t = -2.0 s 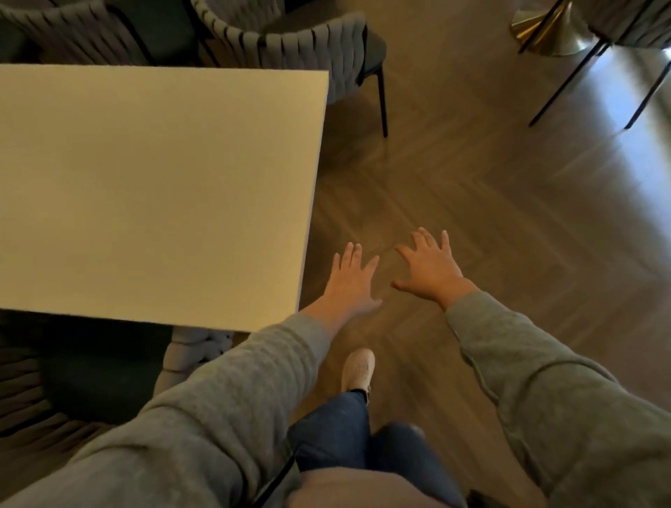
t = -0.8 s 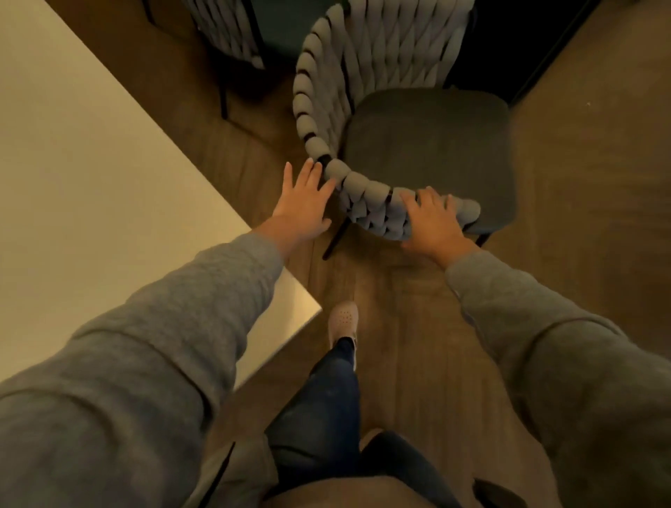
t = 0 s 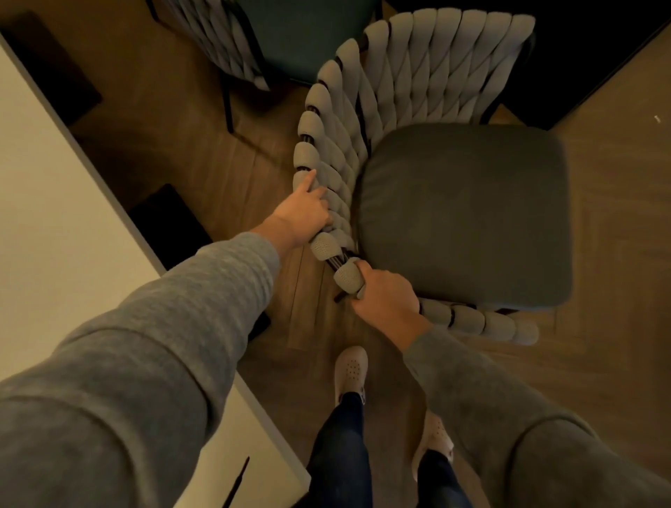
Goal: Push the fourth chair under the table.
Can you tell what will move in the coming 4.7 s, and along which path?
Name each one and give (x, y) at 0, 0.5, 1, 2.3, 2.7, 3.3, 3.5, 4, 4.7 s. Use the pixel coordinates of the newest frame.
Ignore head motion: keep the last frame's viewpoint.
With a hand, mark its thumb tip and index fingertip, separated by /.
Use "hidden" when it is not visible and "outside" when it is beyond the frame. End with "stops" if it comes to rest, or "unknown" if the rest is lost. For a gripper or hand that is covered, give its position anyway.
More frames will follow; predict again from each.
woven chair with gray seat: (442, 204) (485, 242) (537, 307) (502, 207) (485, 169) (514, 220) (525, 245) (574, 263) (514, 233)
left hand: (310, 225)/(324, 216) (393, 341)/(397, 318) (511, 503)/(506, 460) (513, 327)/(493, 308) (468, 274)/(473, 253) (562, 356)/(555, 341) (601, 400)/(592, 383) outside outside
right hand: (351, 289)/(355, 251) (462, 390)/(447, 350) outside/(568, 479) (579, 337)/(550, 307) (590, 273)/(554, 252) outside/(641, 311) outside outside outside

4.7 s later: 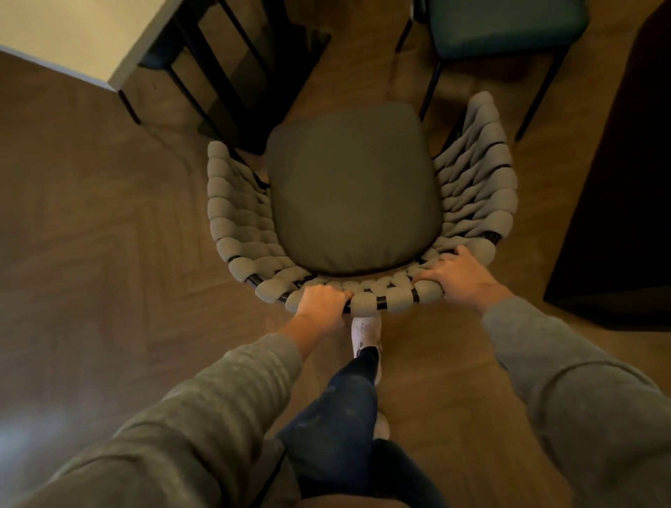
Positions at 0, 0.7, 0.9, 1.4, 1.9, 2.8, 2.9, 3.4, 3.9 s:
woven chair with gray seat: (356, 204) (339, 105) (342, 85) (328, 66) (323, 65) (310, 46) (308, 44) (323, 27) (317, 30)
left hand: (343, 308)/(349, 295) (389, 163)/(386, 159) (405, 127)/(399, 126) (389, 85)/(362, 106) (318, 116)/(308, 151) (327, 88)/(312, 128) (325, 86)/(307, 123) (371, 24)/(337, 50) (387, 52)/(378, 40)
right hand: (434, 284)/(413, 277) (444, 109)/(422, 116) (451, 71)/(427, 79) (432, 23)/(408, 22) outside/(428, 17) outside outside outside outside

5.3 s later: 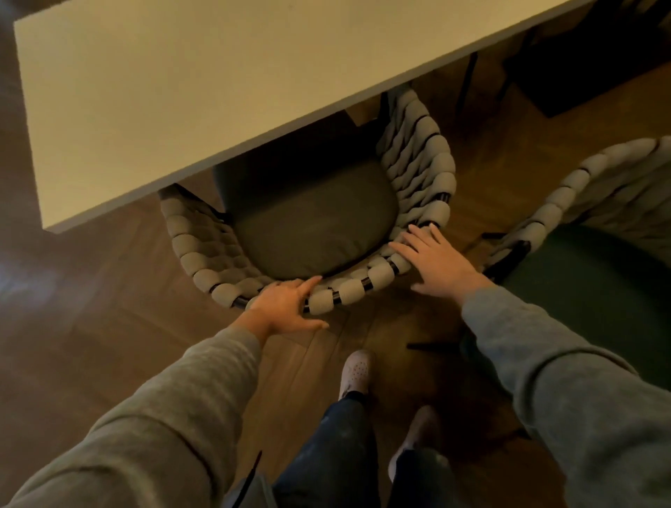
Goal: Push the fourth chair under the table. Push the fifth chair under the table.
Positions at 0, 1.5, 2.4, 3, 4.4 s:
woven chair with gray seat: (312, 207) (401, 212) stops
woven chair with green seat: (592, 283) (592, 283) (574, 326) (551, 324) (544, 327)
left hand: (327, 322)/(320, 275) outside outside outside outside
right hand: (410, 284)/(390, 238) outside outside outside outside

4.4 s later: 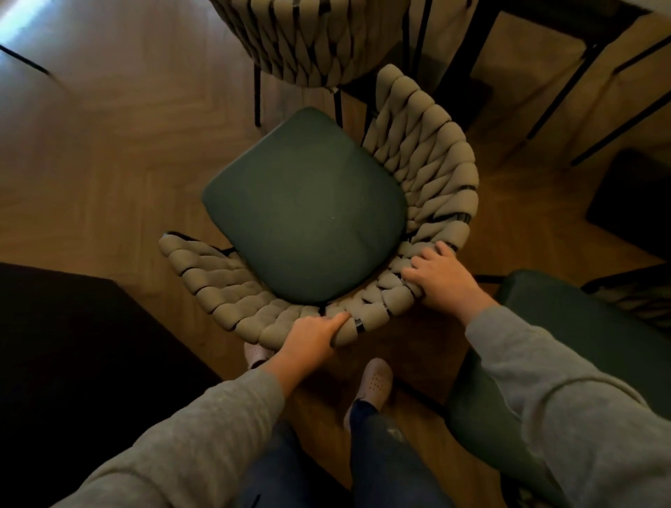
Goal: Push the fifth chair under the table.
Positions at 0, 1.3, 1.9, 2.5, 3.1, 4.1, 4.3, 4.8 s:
woven chair with green seat: (323, 215) (363, 233) (382, 201) (377, 216) (373, 227) (437, 171) (453, 154) (467, 147)
left hand: (339, 332)/(351, 302) (271, 315)/(300, 309) (282, 260)/(311, 261) (269, 274)/(300, 275) (257, 279)/(286, 283) (332, 171)/(355, 179) (349, 162)/(371, 152) (375, 144)/(388, 154)
right hand: (416, 290)/(404, 278) (380, 353)/(377, 336) (377, 307)/(378, 292) (363, 330)/(364, 306) (349, 347)/(355, 324) (402, 240)/(408, 227) (429, 219)/(432, 204) (459, 222)/(457, 202)

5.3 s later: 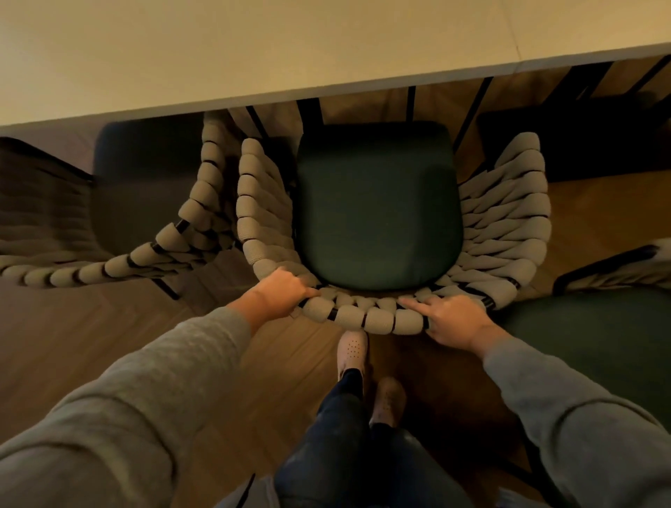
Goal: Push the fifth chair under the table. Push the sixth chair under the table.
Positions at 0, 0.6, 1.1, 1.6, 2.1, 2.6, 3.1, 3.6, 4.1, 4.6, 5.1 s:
woven chair with green seat: (380, 218) (358, 182) (354, 176) (372, 168) stops
woven chair with green seat: (610, 340) (610, 340) (610, 340) (610, 340) (610, 340) (610, 340) (562, 355) (567, 334) (575, 276) (559, 243) (535, 247)
left hand: (302, 297)/(323, 287) (294, 254)/(313, 241) (287, 250)/(300, 235) (426, 243)/(422, 218) (566, 394)/(582, 370) outside outside outside outside outside outside
right hand: (418, 320)/(395, 291) (402, 254)/(380, 233) (395, 250)/(377, 220) (530, 290)/(557, 243) outside outside outside outside outside outside outside

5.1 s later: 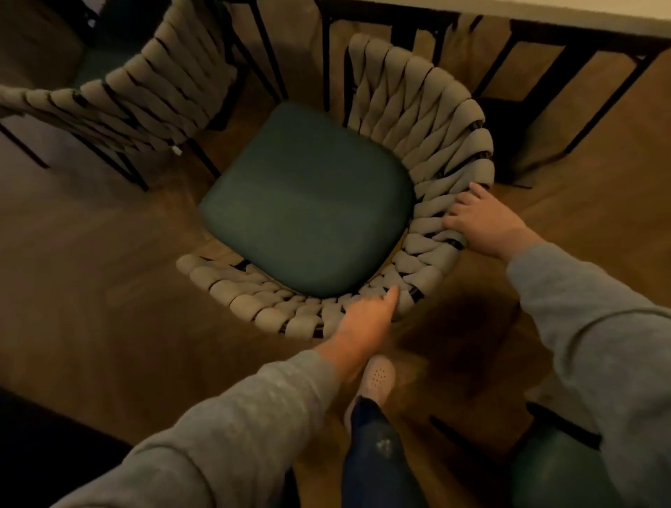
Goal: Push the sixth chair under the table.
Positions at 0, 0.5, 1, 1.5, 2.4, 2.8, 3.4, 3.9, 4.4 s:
woven chair with green seat: (325, 207) (322, 232) (303, 314) (296, 308) (288, 185) (289, 162) (304, 141) (303, 95) (298, 77)
left hand: (389, 320)/(397, 279) (339, 364)/(359, 329) (214, 450)/(252, 427) (210, 450)/(245, 429) (190, 272)/(216, 260) (206, 261)/(229, 250) (227, 228)/(247, 222) (218, 167)/(241, 160) (214, 146)/(237, 142)
right hand: (460, 237)/(441, 223) (436, 308)/(425, 298) (333, 483)/(336, 450) (365, 456)/(352, 430) (329, 286)/(309, 273) (352, 259)/(330, 250) (376, 242)/(351, 228) (347, 182)/(331, 175) (342, 167)/(326, 160)

